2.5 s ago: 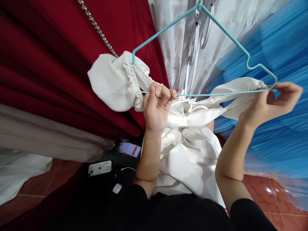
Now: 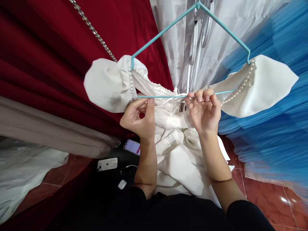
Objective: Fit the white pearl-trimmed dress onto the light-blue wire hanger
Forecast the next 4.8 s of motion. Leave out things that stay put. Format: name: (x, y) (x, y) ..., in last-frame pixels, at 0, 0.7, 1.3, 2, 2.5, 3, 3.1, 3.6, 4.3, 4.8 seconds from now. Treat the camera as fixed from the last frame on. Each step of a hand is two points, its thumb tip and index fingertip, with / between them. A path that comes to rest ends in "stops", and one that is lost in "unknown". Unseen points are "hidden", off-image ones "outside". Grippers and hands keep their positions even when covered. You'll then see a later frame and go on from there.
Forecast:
light-blue wire hanger: (194, 59) (199, 59) (189, 59) (182, 60) (188, 59) (195, 57) (199, 56) (199, 58) (200, 58) (195, 59)
white pearl-trimmed dress: (177, 130) (176, 127) (178, 132) (182, 134) (181, 133) (179, 139) (180, 139) (176, 137) (181, 136) (184, 135)
left hand: (152, 97)/(150, 98) (108, 64)/(115, 56) (156, 100)/(162, 90) (153, 95)/(157, 95) (153, 93)/(157, 93) (158, 95)/(160, 92) (150, 97)/(151, 93) (106, 70)/(106, 63) (175, 97)/(179, 99) (159, 93)/(168, 104)
right hand: (215, 91)/(203, 102) (221, 89)/(202, 99) (214, 89)/(202, 97) (235, 74)/(241, 60) (256, 92)/(256, 89) (201, 100)/(197, 97) (203, 99)/(199, 97) (204, 102)/(199, 99) (201, 103)/(199, 101) (220, 103)/(222, 97)

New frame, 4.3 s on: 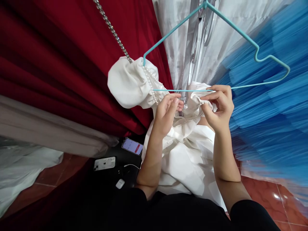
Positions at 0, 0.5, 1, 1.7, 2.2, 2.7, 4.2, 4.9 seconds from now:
light-blue wire hanger: (203, 56) (199, 56) (192, 58) (189, 56) (200, 59) (198, 58) (184, 55) (184, 55)
white pearl-trimmed dress: (182, 135) (184, 134) (186, 129) (179, 130) (182, 130) (179, 130) (182, 135) (181, 137)
left hand: (177, 95)/(180, 97) (161, 91)/(170, 103) (156, 87)/(163, 102) (154, 86)/(162, 100) (167, 94)/(175, 97) (148, 77)/(145, 60) (158, 90)/(164, 95) (163, 92)/(165, 92)
right hand: (202, 102)/(201, 100) (221, 102)/(224, 96) (292, 69)/(302, 55) (184, 110)/(184, 106) (237, 91)/(221, 102) (232, 88)/(217, 101) (233, 79)/(242, 67) (227, 105)/(228, 103)

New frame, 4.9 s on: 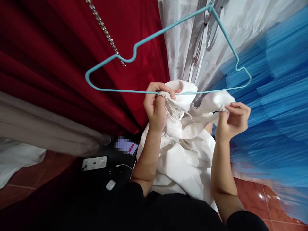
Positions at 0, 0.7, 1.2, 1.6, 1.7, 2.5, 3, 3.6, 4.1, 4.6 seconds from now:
light-blue wire hanger: (190, 58) (202, 61) (202, 62) (205, 61) (208, 61) (192, 58) (189, 58) (191, 59) (196, 61) (202, 61)
white pearl-trimmed dress: (180, 138) (178, 136) (176, 139) (179, 137) (179, 136) (181, 130) (181, 127) (182, 129) (180, 130) (180, 131)
left hand: (166, 92)/(168, 92) (139, 93)/(137, 90) (102, 65)/(105, 45) (151, 59)/(147, 48) (165, 69)/(165, 73) (161, 76)/(163, 93) (158, 76)/(163, 94) (158, 80)/(165, 94) (164, 80)/(169, 94) (177, 102)/(182, 105)
right hand: (225, 109)/(227, 107) (208, 96)/(212, 96) (209, 97)/(207, 94) (207, 96)/(204, 95) (207, 95)/(203, 95) (247, 102)/(254, 101) (264, 82)/(271, 78) (248, 68)/(255, 60) (201, 96)/(201, 87) (235, 93)/(218, 100)

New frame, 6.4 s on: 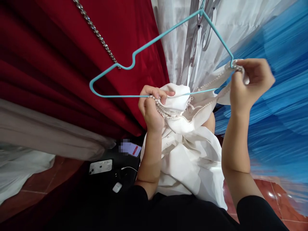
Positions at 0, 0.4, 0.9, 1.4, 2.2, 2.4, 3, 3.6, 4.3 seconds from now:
light-blue wire hanger: (187, 61) (190, 59) (198, 60) (203, 60) (204, 60) (202, 61) (190, 60) (188, 61) (194, 60)
left hand: (155, 88)/(159, 99) (157, 90)/(159, 99) (163, 89)/(163, 97) (123, 96)/(120, 91) (171, 93)/(176, 101) (164, 85)/(174, 92) (151, 81)/(157, 100) (152, 83)/(159, 101) (158, 80)/(164, 96)
right hand: (238, 70)/(239, 62) (259, 84)/(260, 81) (203, 98)/(195, 92) (205, 97)/(199, 92) (206, 98)/(199, 93) (205, 97)/(199, 92) (255, 88)/(272, 83) (247, 67)/(255, 57) (209, 87)/(197, 91)

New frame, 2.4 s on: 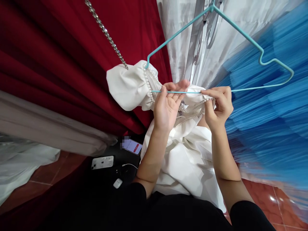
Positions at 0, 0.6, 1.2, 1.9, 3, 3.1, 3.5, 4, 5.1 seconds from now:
light-blue wire hanger: (206, 59) (193, 58) (191, 59) (198, 58) (208, 60) (210, 59) (204, 59) (192, 57) (198, 57)
white pearl-trimmed dress: (183, 135) (185, 128) (183, 130) (181, 130) (179, 126) (178, 126) (178, 133) (183, 135) (182, 138)
left hand: (165, 84)/(176, 91) (153, 79)/(158, 99) (154, 81)/(160, 100) (160, 79)/(165, 95) (114, 64)/(115, 57) (107, 71)/(106, 65) (156, 94)/(153, 84) (154, 88)/(156, 88) (158, 89)/(159, 89)
right hand: (208, 97)/(202, 92) (261, 89)/(280, 84) (253, 66)/(263, 56) (212, 87)/(200, 91) (221, 91)/(217, 103) (222, 90)/(217, 102) (217, 90)/(213, 101) (233, 92)/(234, 90) (209, 101)/(208, 94)

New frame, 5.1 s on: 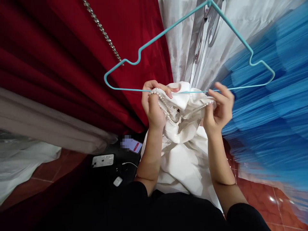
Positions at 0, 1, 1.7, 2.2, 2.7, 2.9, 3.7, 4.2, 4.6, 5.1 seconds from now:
light-blue wire hanger: (198, 56) (206, 60) (209, 59) (209, 58) (202, 58) (198, 58) (194, 57) (194, 58) (204, 58) (208, 57)
white pearl-trimmed dress: (182, 138) (177, 136) (179, 137) (181, 135) (182, 135) (184, 129) (183, 131) (183, 131) (182, 131) (180, 131)
left hand: (158, 88)/(159, 89) (102, 64)/(103, 49) (141, 61)/(141, 41) (178, 99)/(182, 97) (164, 90)/(168, 99) (158, 85)/(162, 97) (159, 86)/(163, 97) (159, 86)/(163, 97) (176, 99)/(184, 98) (142, 79)/(146, 68)
right hand: (209, 101)/(208, 94) (216, 94)/(212, 87) (213, 93)/(206, 88) (211, 93)/(204, 89) (225, 103)/(223, 100) (267, 88)/(270, 91) (256, 60)/(264, 67) (192, 97)/(190, 91) (220, 92)/(210, 102) (218, 92)/(209, 103)

